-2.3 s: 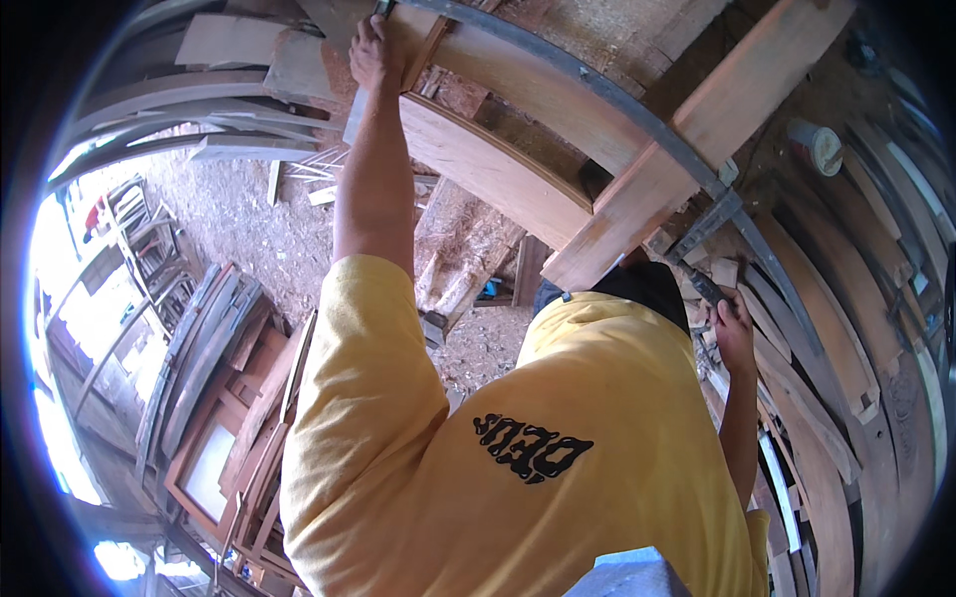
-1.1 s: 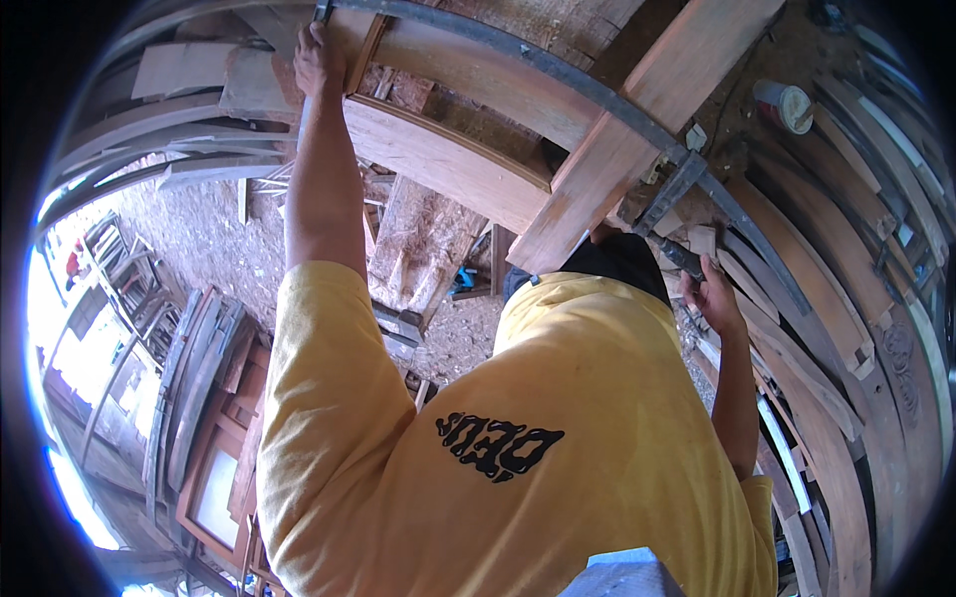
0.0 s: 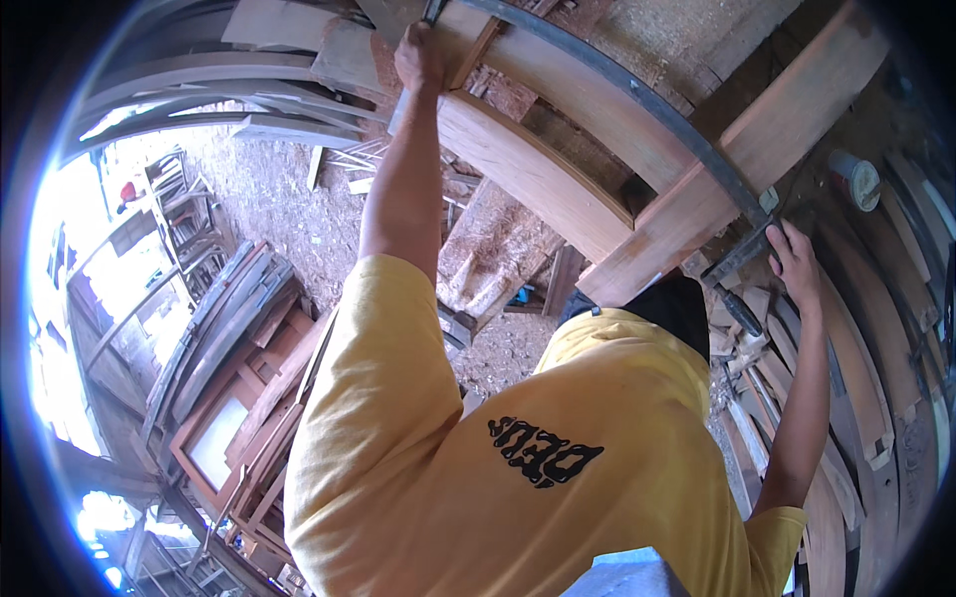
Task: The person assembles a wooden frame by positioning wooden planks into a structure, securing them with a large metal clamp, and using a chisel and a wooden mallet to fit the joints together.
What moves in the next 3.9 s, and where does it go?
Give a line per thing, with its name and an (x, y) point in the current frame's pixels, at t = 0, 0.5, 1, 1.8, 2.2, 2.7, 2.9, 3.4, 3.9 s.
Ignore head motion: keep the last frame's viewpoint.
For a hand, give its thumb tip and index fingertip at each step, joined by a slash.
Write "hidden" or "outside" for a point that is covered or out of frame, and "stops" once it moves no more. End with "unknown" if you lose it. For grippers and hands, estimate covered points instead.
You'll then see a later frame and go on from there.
long metal bar clamp: (702, 149) (691, 137) (718, 147) (722, 136) (722, 137) (718, 128) (723, 136) (723, 128) (719, 114)
left hand: (415, 26)/(416, 30) (391, 46)/(384, 43) (631, 287)/(635, 285) (747, 276)/(734, 273) (753, 277)/(741, 267) (751, 272)/(742, 260) (751, 270)/(746, 259) (736, 242)/(735, 233) (740, 239)/(744, 234)
right hand: (770, 220)/(768, 239) (766, 218)/(766, 237) (769, 207)/(767, 231) (760, 186)/(760, 207) (761, 186)/(762, 207) (761, 184)/(761, 206) (770, 200)/(771, 218) (821, 307)/(821, 314) (825, 305)/(823, 311)

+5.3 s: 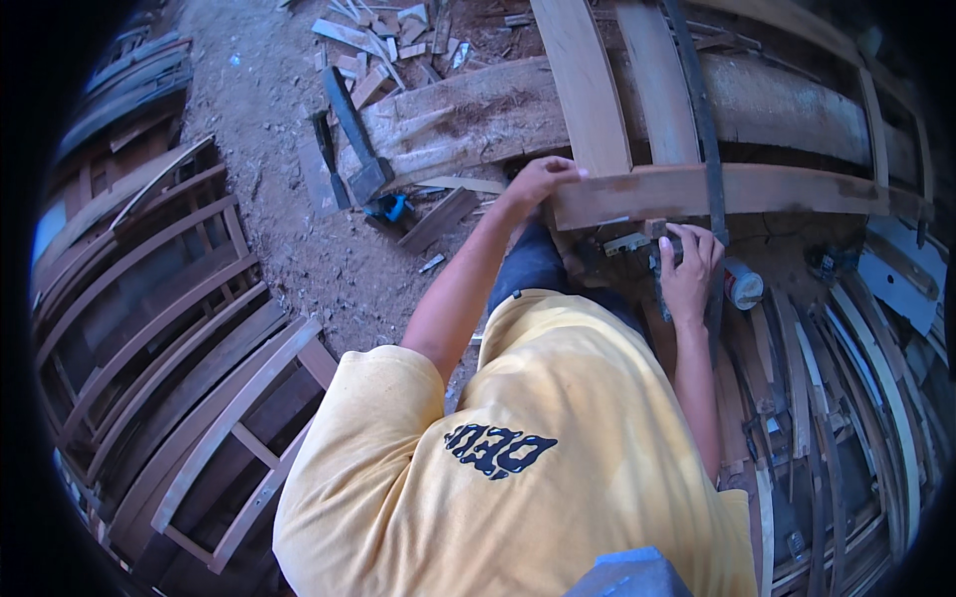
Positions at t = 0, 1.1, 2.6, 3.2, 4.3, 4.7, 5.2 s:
wooden mallet: (357, 142) (357, 142) (655, 224) (627, 215) (657, 219) (611, 216) (621, 206)
left hand: (586, 175)/(579, 174) (604, 193)/(601, 182) (595, 188)/(597, 179) (594, 182)/(596, 177) (595, 174)/(595, 175) (579, 154)/(582, 174) (589, 171)/(589, 175)
right hand: (667, 242)/(674, 227) (604, 185)/(622, 140) (640, 252)/(668, 217) (622, 253)/(634, 216) (643, 261)/(662, 225) (611, 258)/(615, 220) (620, 251)/(626, 212)

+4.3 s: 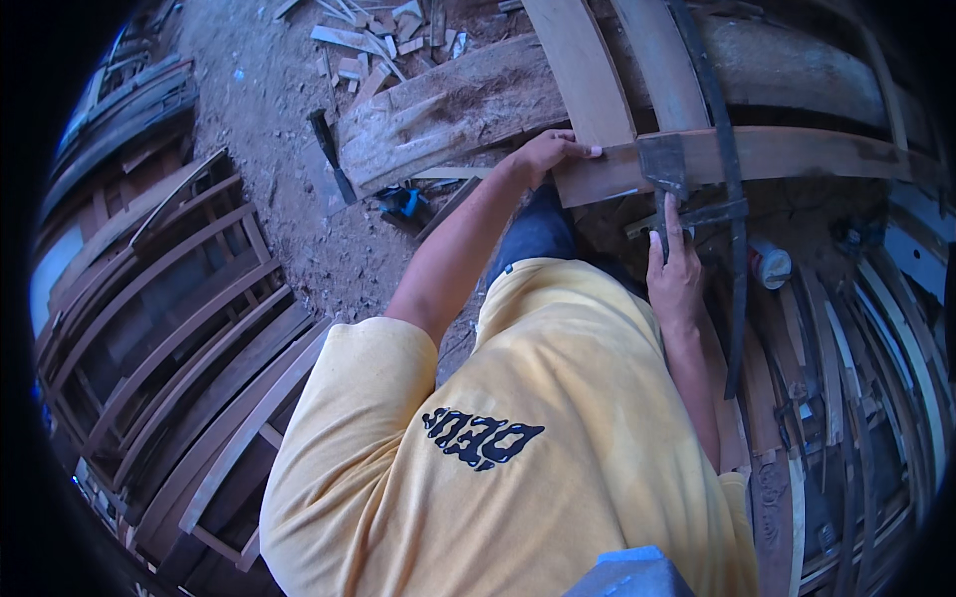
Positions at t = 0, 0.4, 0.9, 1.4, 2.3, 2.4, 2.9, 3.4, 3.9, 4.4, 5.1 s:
wooden mallet: (665, 188) (616, 189) (628, 179) (651, 147) outside outside outside (528, 49) (508, 47) (510, 94) (558, 169)
left hand: (599, 149)/(601, 151) (581, 130)/(587, 151) (593, 146)/(595, 152) (574, 116)/(567, 120) outside outside/(538, 2) outside/(538, 3) outside outside outside (481, 62)/(479, 59)
right hand: (656, 235)/(671, 194) (624, 236)/(623, 194) (633, 229)/(635, 186) (652, 195)/(663, 149) outside outside outside (543, 84)/(559, 55) (508, 76)/(529, 53) (521, 127)/(534, 100) (559, 206)/(578, 177)

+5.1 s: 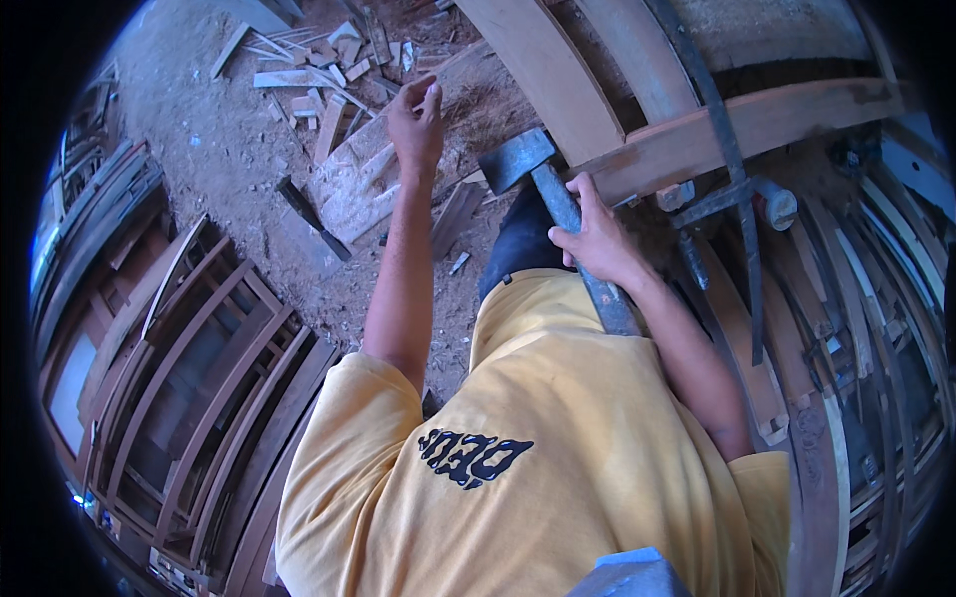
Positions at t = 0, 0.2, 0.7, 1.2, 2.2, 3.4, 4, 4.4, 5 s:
wooden mallet: (548, 191) (552, 192) (552, 191) (554, 192) (633, 177) (613, 70) outside outside (617, 1)
left hand: (435, 86)/(431, 81) (433, 115)/(432, 107) (448, 172)/(448, 161) (482, 184)/(486, 177) (579, 154)/(580, 164) outside (406, 5)/outside outside outside
right hand: (557, 230)/(570, 190) (551, 232)/(567, 194) (552, 227)/(568, 192) (557, 231)/(573, 195) (628, 207)/(646, 192) (615, 112)/(634, 80) (515, 21)/outside (547, 40)/outside (624, 35)/(632, 9)

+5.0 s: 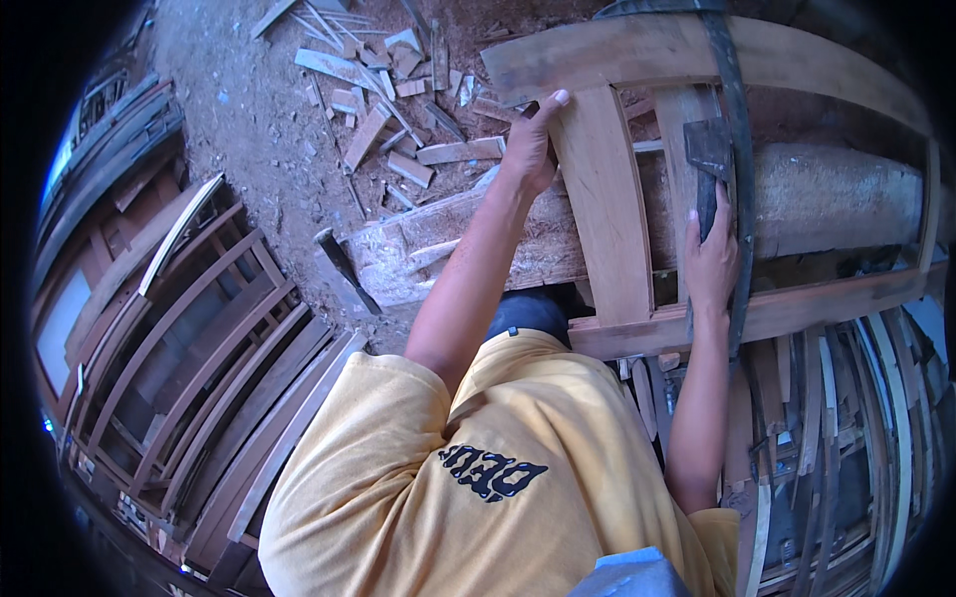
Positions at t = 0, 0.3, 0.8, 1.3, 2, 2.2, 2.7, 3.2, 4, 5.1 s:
wooden mallet: (707, 179) (705, 175) (705, 228) (705, 240) stops
left hand: (564, 95)/(564, 90) (566, 107)/(566, 101) (624, 317)/(645, 278) (608, 303)/(632, 273) (607, 254)/(597, 241) (602, 258)/(600, 253) (610, 268)/(605, 257) (601, 258)/(603, 245) (591, 241)/(562, 210) (703, 337)/(714, 324)
right hand: (696, 214)/(716, 185) (695, 207)/(718, 180) (700, 333)/(735, 317) (636, 433)/(656, 431) (569, 403)/(578, 398) (587, 404)/(595, 399) (584, 407)/(595, 404) (591, 413)/(601, 409) (581, 415)/(584, 411) (708, 549)/(702, 562)

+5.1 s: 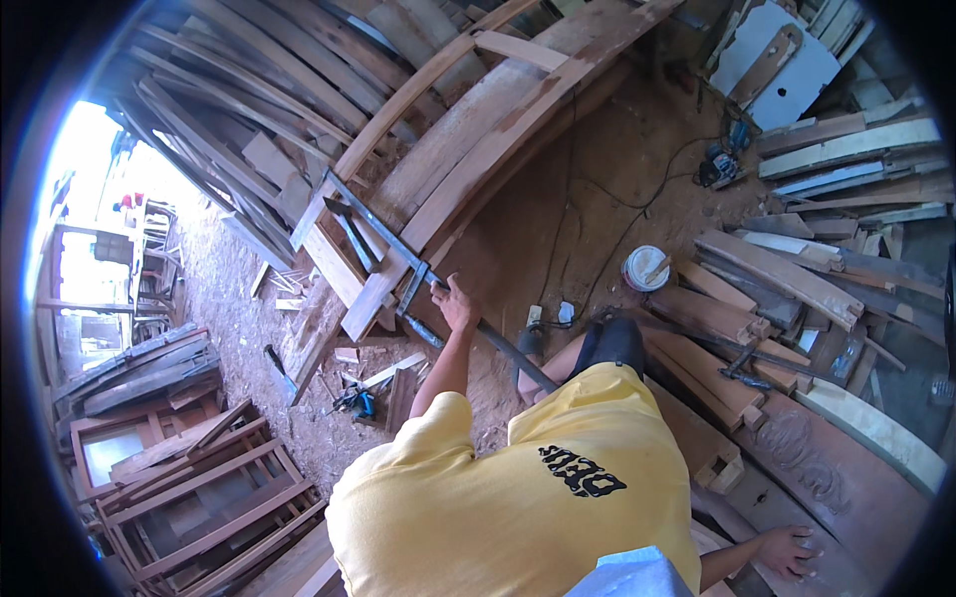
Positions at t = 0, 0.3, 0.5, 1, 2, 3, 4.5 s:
short pale wooden board: (777, 225) (777, 225) (777, 225) (777, 225) (780, 221) (815, 152) (802, 149)
metal bar clamp with blue handle: hidden hidden hidden hidden (821, 194) (821, 194) (791, 166)
left hand: (465, 293)/(454, 275) (457, 285)/(445, 274) (480, 259)/(459, 244) (570, 106)/(546, 78) (525, 112)/(494, 83) (615, 92)/(602, 74) (644, 91)/(634, 81)
right hand: (815, 527)/(821, 550) (814, 528)/(820, 548) (816, 511)/(823, 532) (813, 390)/(828, 408) (786, 242)/(777, 252) (820, 172)/(820, 171) (798, 184)/(812, 198)

